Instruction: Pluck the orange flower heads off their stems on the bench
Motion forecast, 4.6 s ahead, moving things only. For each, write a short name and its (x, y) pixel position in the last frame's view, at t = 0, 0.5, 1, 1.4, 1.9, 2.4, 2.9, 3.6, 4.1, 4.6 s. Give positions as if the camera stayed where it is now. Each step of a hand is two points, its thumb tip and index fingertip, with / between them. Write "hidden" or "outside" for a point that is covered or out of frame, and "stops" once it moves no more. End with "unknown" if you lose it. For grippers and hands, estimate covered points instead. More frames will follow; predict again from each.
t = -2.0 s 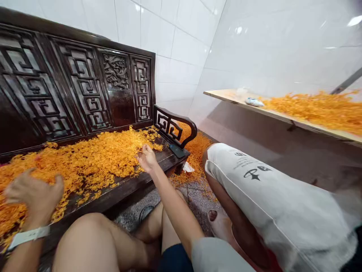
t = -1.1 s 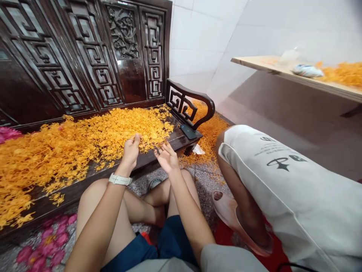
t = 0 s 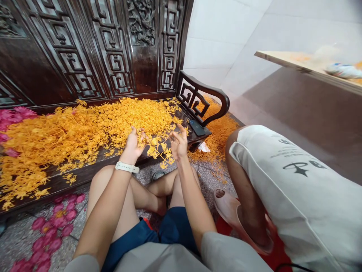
orange flower sprig: (159, 150) (162, 155) (168, 163) (159, 152) (161, 157) (160, 151) (159, 150) (159, 162) (156, 179) (153, 158)
left hand: (135, 120)/(144, 130) (155, 136)/(141, 125) (162, 137)/(162, 138) (164, 139)/(162, 143) (164, 141)/(164, 143) (164, 137)/(163, 140) (167, 141)/(164, 144) (166, 140)/(158, 146) (156, 138)/(151, 144) (147, 129)/(148, 135)
right hand: (173, 133)/(178, 125) (168, 136)/(170, 129) (162, 144)/(168, 138) (161, 144)/(169, 138) (168, 135)/(167, 135) (169, 134)/(167, 138) (169, 136)/(168, 136) (163, 133)/(158, 145) (174, 131)/(170, 146) (185, 123)/(178, 139)

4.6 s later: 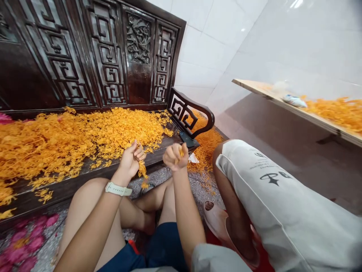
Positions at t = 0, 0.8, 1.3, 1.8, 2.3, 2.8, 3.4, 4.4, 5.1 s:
orange flower sprig: (143, 169) (137, 165) (139, 163) (146, 167) (131, 167) (140, 165) (145, 161) (141, 164) (136, 169)
left hand: (138, 140)/(138, 146) (133, 136)/(131, 143) (141, 141)/(138, 136) (151, 146)/(152, 143) (135, 140)/(133, 138) (129, 136)/(141, 135) (146, 144)/(145, 133) (133, 140)/(131, 135) (136, 138)/(133, 138)
right hand: (175, 136)/(169, 150) (141, 153)/(149, 166) unknown

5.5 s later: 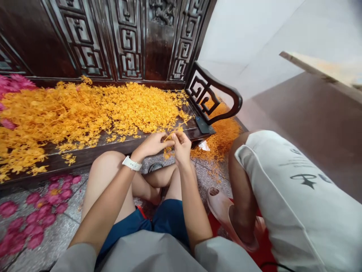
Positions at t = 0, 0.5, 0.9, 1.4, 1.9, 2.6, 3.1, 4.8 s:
orange flower sprig: (169, 145) (160, 137) (156, 136) (150, 135) (160, 147) (163, 149) (165, 152) (134, 129)
left hand: (174, 139)/(167, 143) (154, 119)/(155, 124) unknown
right hand: (172, 132)/(173, 132) (177, 142)/(173, 145) (166, 245)/(162, 236) (176, 144)/(173, 141) (162, 141)/(162, 144) (170, 139)/(168, 136) (180, 138)/(180, 145) (122, 220)/(124, 209)

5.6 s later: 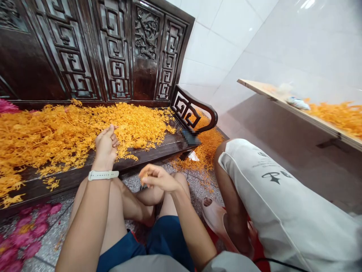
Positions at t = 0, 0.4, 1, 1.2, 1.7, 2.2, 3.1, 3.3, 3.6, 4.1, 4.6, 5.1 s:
orange flower sprig: (123, 150) (125, 152) (139, 157) (140, 157) (138, 158) (122, 149) (128, 150) (135, 149) (128, 144) (112, 137) (123, 149) (130, 153)
left hand: (117, 124)/(116, 128) (119, 124)/(120, 128) (145, 135)/(142, 143) (149, 142)/(141, 150) (139, 137)/(138, 142) (122, 125)/(123, 129) (127, 127)/(128, 132) (134, 126)/(133, 134) (133, 127)/(133, 132) (88, 114)/(99, 122) (107, 117)/(112, 127) (107, 125)/(106, 129)
right hand: (143, 179)/(141, 178) (166, 150)/(150, 154) (143, 151)/(148, 143) (148, 148)/(149, 145) (137, 166)/(136, 175) (161, 135)/(154, 137) (140, 145)/(146, 142) (139, 146)/(143, 151) (130, 155)/(139, 162) (144, 127)/(138, 125) (132, 143)/(139, 140) (149, 164)/(149, 171)

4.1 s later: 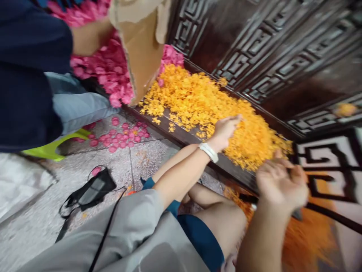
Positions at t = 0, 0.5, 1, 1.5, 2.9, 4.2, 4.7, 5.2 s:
orange flower sprig: (240, 140) (243, 160) (262, 176) (230, 153) (253, 173) (237, 151) (242, 151) (247, 160)
left hand: (246, 109)/(243, 120) (265, 124)/(256, 134) (244, 126)/(247, 131) (232, 121)/(234, 126) (256, 151)/(260, 153) (239, 126)/(237, 126) (242, 126)/(244, 127) (262, 136)/(260, 141)
right hand: (301, 166)/(309, 163) (255, 161)/(254, 161) (316, 227)/(286, 221) (297, 178)/(285, 172) (261, 174)/(261, 173) (267, 167)/(254, 174) (261, 168)/(261, 168) (256, 163)/(249, 162)

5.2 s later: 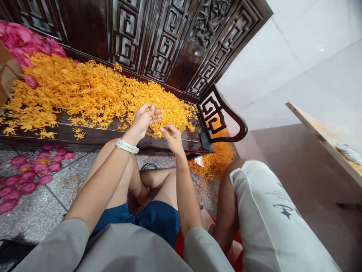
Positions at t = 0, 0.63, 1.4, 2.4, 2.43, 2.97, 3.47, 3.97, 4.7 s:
orange flower sprig: (156, 128) (158, 125) (142, 118) (157, 133) (156, 133) (148, 132) (155, 139) (156, 131) (147, 130)
left hand: (156, 104)/(155, 108) (158, 110)/(156, 112) (136, 81)/(137, 92) (153, 94)/(156, 107) (152, 94)/(155, 107) (122, 87)/(125, 100) (153, 99)/(155, 110) (150, 103)/(152, 111) (133, 100)/(130, 101)
right hand: (162, 127)/(162, 129) (177, 134)/(177, 137) (185, 209)/(180, 212) (160, 132)/(165, 142) (160, 133)/(166, 143) (175, 131)/(175, 131) (164, 130)/(162, 138) (158, 137)/(151, 132) (170, 134)/(173, 129)

